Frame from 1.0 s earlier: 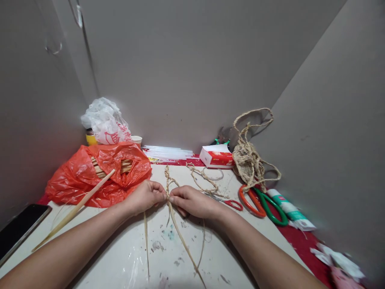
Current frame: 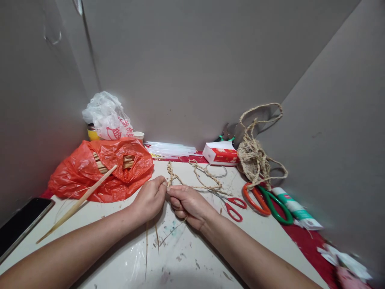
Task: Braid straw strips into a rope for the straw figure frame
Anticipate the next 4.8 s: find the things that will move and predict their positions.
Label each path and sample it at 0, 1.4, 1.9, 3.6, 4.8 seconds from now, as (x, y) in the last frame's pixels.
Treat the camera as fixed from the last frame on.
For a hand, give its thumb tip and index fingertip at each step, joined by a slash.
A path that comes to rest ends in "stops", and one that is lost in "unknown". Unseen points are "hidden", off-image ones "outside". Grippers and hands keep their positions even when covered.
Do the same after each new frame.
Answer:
left hand: (164, 184)/(165, 193) (170, 193)/(169, 199) (174, 192)/(169, 202) (174, 201)/(169, 205) (165, 197)/(162, 206)
right hand: (166, 190)/(173, 196) (168, 191)/(175, 200) (169, 198)/(177, 204) (174, 193)/(180, 200) (170, 198)/(172, 206)

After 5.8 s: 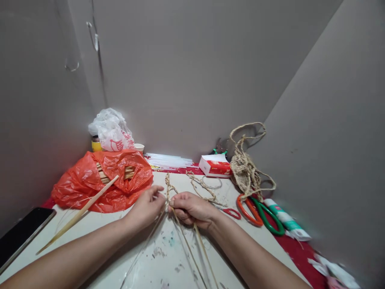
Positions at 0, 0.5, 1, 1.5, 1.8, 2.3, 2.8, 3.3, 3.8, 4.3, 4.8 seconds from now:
left hand: (168, 200)/(170, 198) (172, 208)/(171, 216) (172, 209)/(168, 216) (171, 211)/(168, 213) (174, 206)/(169, 210) (176, 207)/(168, 212) (177, 205)/(171, 212) (169, 204)/(169, 212) (163, 223)/(163, 223) (166, 199)/(167, 205) (170, 210)/(169, 221)
right hand: (170, 203)/(171, 210) (172, 211)/(177, 219) (179, 213)/(181, 220) (170, 229)/(175, 242) (174, 197)/(181, 209) (170, 211)/(177, 217) (167, 203)/(174, 217) (167, 203)/(177, 212) (165, 207)/(176, 211) (168, 206)/(172, 214) (171, 215)/(173, 225)

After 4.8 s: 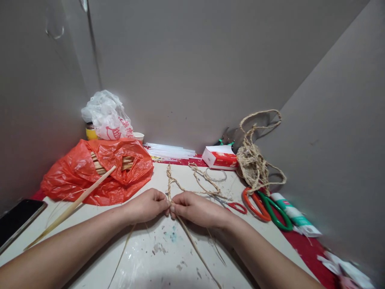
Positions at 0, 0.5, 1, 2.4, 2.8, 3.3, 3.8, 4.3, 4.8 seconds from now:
left hand: (171, 205)/(169, 216) (171, 205)/(167, 214) (169, 206)/(160, 210) (169, 208)/(165, 214) (162, 210)/(157, 217) (170, 236)/(161, 243) (169, 206)/(162, 213) (169, 208)/(162, 214) (168, 209)/(160, 213)
right hand: (171, 209)/(174, 219) (176, 207)/(180, 215) (168, 214)/(168, 219) (166, 205)/(173, 213) (163, 206)/(168, 215) (163, 208)/(165, 214) (165, 206)/(170, 215) (170, 209)/(172, 218) (166, 221)/(163, 232)

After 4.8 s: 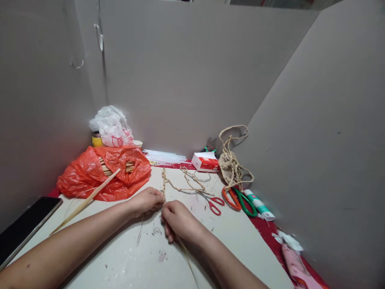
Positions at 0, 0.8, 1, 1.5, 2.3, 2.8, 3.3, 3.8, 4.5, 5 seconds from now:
long tapered straw strip: (88, 201) (88, 201) (88, 201) (105, 168) (116, 221) (136, 220) (131, 224) (151, 245) (167, 251) (165, 193)
left hand: (166, 201)/(159, 204) (171, 199)/(164, 203) (171, 202)/(165, 205) (139, 180)/(134, 183) (155, 191)/(149, 190) (166, 196)/(161, 193) (166, 198)/(160, 195) (168, 203)/(161, 199) (167, 206)/(162, 202) (156, 169)/(151, 168)
right hand: (164, 211)/(162, 220) (163, 195)/(167, 209) (165, 198)/(173, 208) (167, 200)/(174, 206) (167, 198)/(173, 206) (168, 196)/(173, 206) (168, 196)/(169, 207) (167, 197)/(177, 206) (166, 205)/(174, 209) (165, 206)/(169, 210)

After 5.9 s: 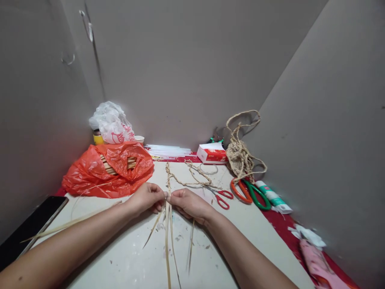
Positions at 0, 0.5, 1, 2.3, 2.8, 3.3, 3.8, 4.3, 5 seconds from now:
narrow split straw strip: (167, 239) (160, 235) (150, 241) (185, 222) (188, 218) (156, 236) (158, 234) (158, 231) (160, 248)
left hand: (170, 193)/(163, 198) (165, 185)/(160, 188) (168, 194)/(167, 196) (172, 191)/(169, 192) (171, 194)/(169, 195) (171, 193)/(170, 199) (171, 193)/(168, 197) (169, 193)/(168, 197) (166, 196)/(168, 199)
right hand: (165, 199)/(175, 205) (167, 197)/(171, 205) (166, 199)/(175, 205) (171, 193)/(173, 200) (172, 191)/(174, 201) (173, 191)/(172, 201) (167, 192)/(178, 203) (166, 196)/(171, 206) (166, 197)/(173, 202)

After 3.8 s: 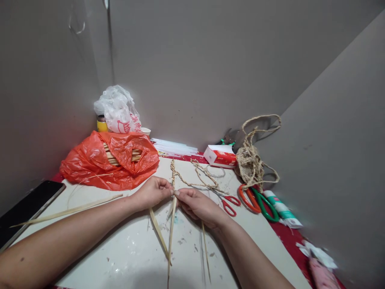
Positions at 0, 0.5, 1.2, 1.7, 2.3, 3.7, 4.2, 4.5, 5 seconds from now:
narrow split straw strip: (159, 233) (159, 231) (161, 248) (164, 257) (188, 236) hidden hidden hidden hidden
left hand: (176, 192)/(173, 195) (175, 192)/(173, 196) (170, 194)/(173, 198) (177, 213)/(174, 200) (176, 195)/(176, 200) (174, 200)/(173, 202) (177, 198)/(173, 201) (179, 195)/(173, 197) (176, 197)/(173, 202)
right hand: (173, 191)/(183, 203) (171, 194)/(175, 205) (171, 195)/(178, 202) (172, 197)/(181, 202) (177, 196)/(179, 200) (183, 200)/(185, 210) (174, 210)/(178, 222) (178, 188)/(179, 198) (175, 193)/(184, 206)

